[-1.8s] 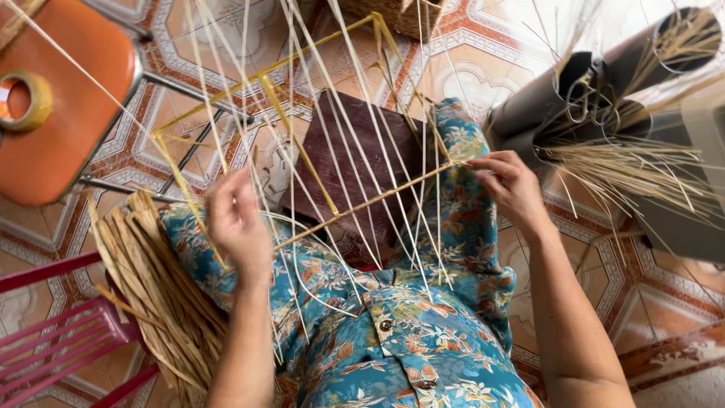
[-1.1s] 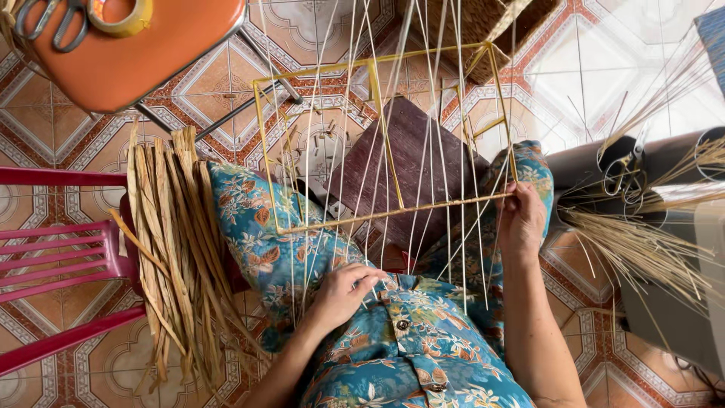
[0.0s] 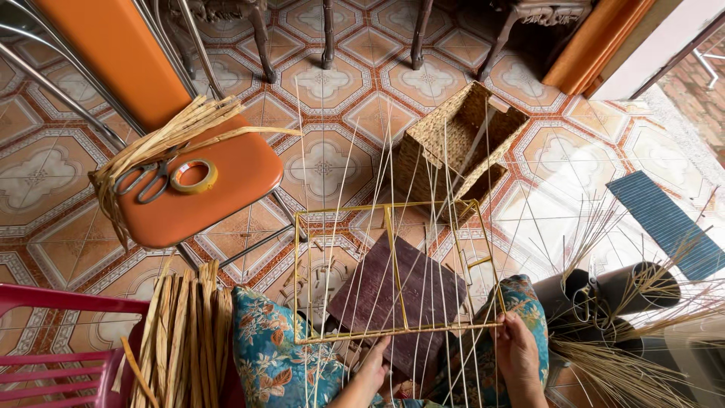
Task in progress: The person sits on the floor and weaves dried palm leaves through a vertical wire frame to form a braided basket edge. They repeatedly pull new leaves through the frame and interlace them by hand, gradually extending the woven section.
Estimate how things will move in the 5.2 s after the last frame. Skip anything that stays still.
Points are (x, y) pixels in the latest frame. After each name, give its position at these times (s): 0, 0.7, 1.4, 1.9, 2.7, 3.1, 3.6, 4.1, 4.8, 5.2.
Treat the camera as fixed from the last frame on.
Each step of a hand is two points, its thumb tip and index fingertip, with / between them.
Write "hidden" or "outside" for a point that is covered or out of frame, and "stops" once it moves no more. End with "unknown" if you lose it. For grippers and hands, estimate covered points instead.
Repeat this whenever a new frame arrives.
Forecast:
yellow wire basket frame with white stakes: (397, 272) (392, 270) (401, 261) (412, 255) (378, 269) stops
dried palm leaf strip: hidden hidden hidden hidden (238, 276) (300, 368) (383, 401) (386, 326) (386, 398) (376, 373)
left hand: (398, 318)/(398, 321) outside/(406, 390) (298, 337)/(309, 329) (216, 351)/(214, 343) (218, 353)/(231, 350) (285, 372)/(311, 353) outside (319, 375)/(330, 367) outside (332, 374)/(343, 368)
right hand: (511, 315)/(505, 318) (508, 318)/(502, 324) (514, 312)/(504, 316) (521, 309)/(513, 304) (439, 312)/(436, 320) (345, 405)/(344, 406) outside (467, 299)/(472, 277) (406, 403)/outside (403, 389)/(404, 398)

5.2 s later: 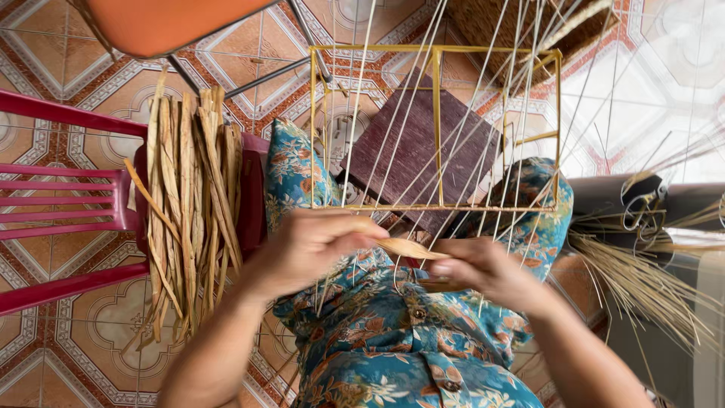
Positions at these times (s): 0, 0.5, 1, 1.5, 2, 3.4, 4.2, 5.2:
yellow wire basket frame with white stakes: (437, 129) (437, 129) (430, 127) (434, 124) (431, 121) (436, 117) (441, 119) (441, 113)
dried palm leaf strip: (410, 249) (478, 239) (457, 224) (435, 210) (321, 194) (370, 201) (334, 177) (359, 197)
left hand: (366, 245)/(377, 240) (306, 272)/(318, 276) (328, 222)/(332, 221) (304, 213)/(313, 210) (305, 187)/(312, 184) (356, 209)/(350, 184) (317, 190)/(318, 186) (331, 199)/(330, 183)
right hand: (435, 268)/(431, 276) (608, 241)/(585, 227) (484, 239)/(474, 219) (332, 178)/(332, 163) (318, 188)/(314, 181) (389, 211)/(390, 191) (340, 182)/(342, 177) (375, 196)/(390, 188)

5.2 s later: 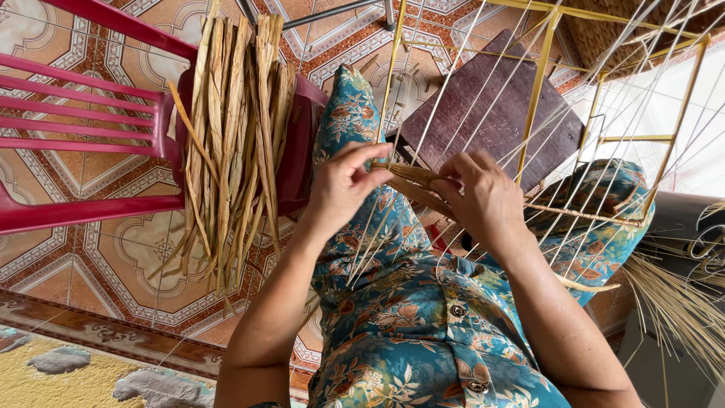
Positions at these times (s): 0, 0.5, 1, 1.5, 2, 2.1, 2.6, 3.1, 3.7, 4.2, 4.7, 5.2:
dried palm leaf strip: (417, 178) (442, 179) (510, 97) (534, 153) (541, 99) (535, 165) (465, 198) (462, 184) (423, 179) (458, 200) (435, 195) (434, 190)
left hand: (386, 173)/(388, 155) (396, 172)/(399, 164) (395, 163)/(395, 158) (401, 164)/(400, 166) (408, 161)/(413, 166) (403, 159)/(407, 170) (393, 164)/(386, 148) (416, 173)/(412, 168) (411, 169)/(416, 154) (434, 182)/(436, 167) (421, 172)/(426, 165) (434, 175)/(432, 171)
right hand: (435, 181)/(452, 175) (454, 186)/(457, 177) (423, 147)/(419, 151) (413, 142)/(415, 138) (432, 151)/(407, 134) (434, 189)/(410, 162) (463, 213)/(465, 194) (455, 170)/(449, 156) (422, 176)/(427, 163) (432, 178)/(446, 163) (440, 179)/(447, 169) (439, 186)/(448, 179)

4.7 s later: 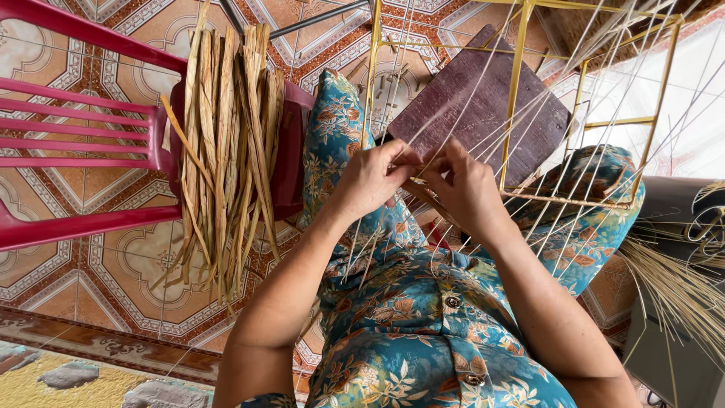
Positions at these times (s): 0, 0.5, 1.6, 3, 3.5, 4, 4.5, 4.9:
yellow wire basket frame with white stakes: (513, 96) (513, 94) (509, 97) (499, 94) (506, 95) (519, 95) (516, 92) (514, 90)
dried palm leaf strip: (425, 190) (423, 186) (510, 129) (445, 214) (474, 236) (478, 234) (466, 223) (455, 218)
dried palm leaf strip: hidden hidden hidden (489, 206) (655, 308) (621, 246) (574, 221) (568, 209)
left hand: (410, 168)/(414, 162) (422, 171)/(420, 167) (397, 189)/(407, 193) (411, 246)/(412, 247) (401, 181)/(398, 166) (412, 161)/(407, 160) (403, 179)/(402, 171) (405, 181)/(405, 171)
right hand: (430, 174)/(436, 164) (428, 181)/(437, 174) (410, 163)/(412, 158) (531, 197)/(520, 182) (610, 254)/(615, 251) (485, 209)/(492, 196) (425, 174)/(422, 162) (408, 176)/(423, 166)

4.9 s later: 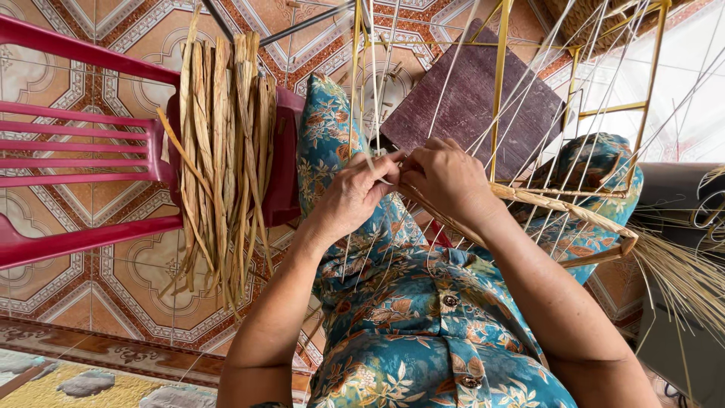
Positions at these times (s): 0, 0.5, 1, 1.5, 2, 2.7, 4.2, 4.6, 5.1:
dried palm leaf strip: (447, 220) (422, 209) (477, 121) (506, 70) (554, 194) (518, 189) (468, 205) (474, 226) (490, 243)
dried palm leaf strip: (561, 207) (548, 208) (579, 234) (556, 260) (549, 281) (433, 207) (515, 118) (583, 164) (594, 235)
left hand: (394, 184)/(393, 174) (408, 166)/(403, 165) (413, 164)/(408, 163) (402, 167)/(403, 168) (426, 166)/(436, 167) (429, 162)/(430, 157) (420, 165)/(424, 166) (438, 174)/(441, 174) (431, 159)/(436, 157)
right hand: (398, 179)/(413, 168) (427, 225)/(436, 211) (445, 176)/(448, 168) (456, 143)/(451, 149) (451, 183)/(462, 164) (434, 198)/(420, 197) (507, 131)/(502, 138) (474, 134)/(470, 137) (487, 192)/(509, 191)

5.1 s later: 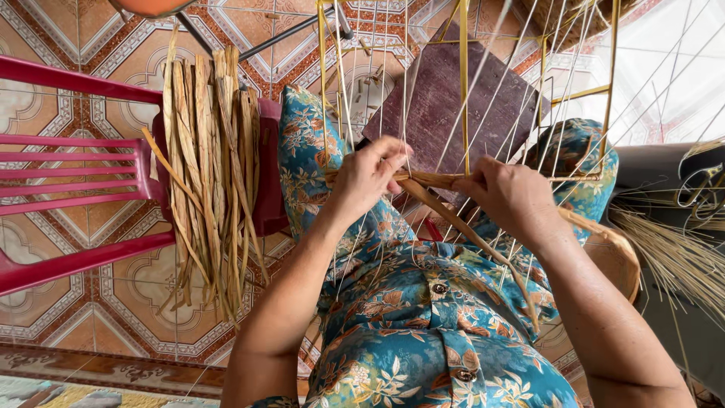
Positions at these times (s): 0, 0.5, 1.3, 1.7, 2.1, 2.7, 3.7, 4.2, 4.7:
dried palm leaf strip: (470, 235) (454, 185) (528, 161) (469, 178) (510, 178) (533, 277) (491, 210) (485, 197) (526, 225)
dried palm leaf strip: (566, 215) (631, 203) (565, 235) (502, 219) (454, 198) (571, 194) (575, 84) (578, 83) (591, 178)
left hand: (403, 158)/(408, 155) (418, 173)/(422, 172) (421, 160)/(422, 163) (431, 155)/(439, 162) (428, 165)/(421, 155) (431, 173)/(433, 180) (435, 163)/(440, 161) (443, 166)/(445, 162) (453, 151)/(459, 156)
right hand: (461, 184)/(483, 182) (457, 198)/(461, 185) (427, 155)/(428, 154) (470, 180)/(492, 178) (457, 208)/(476, 199) (438, 187)/(461, 171) (477, 131)/(474, 126) (456, 135)/(450, 139) (485, 176)/(509, 176)

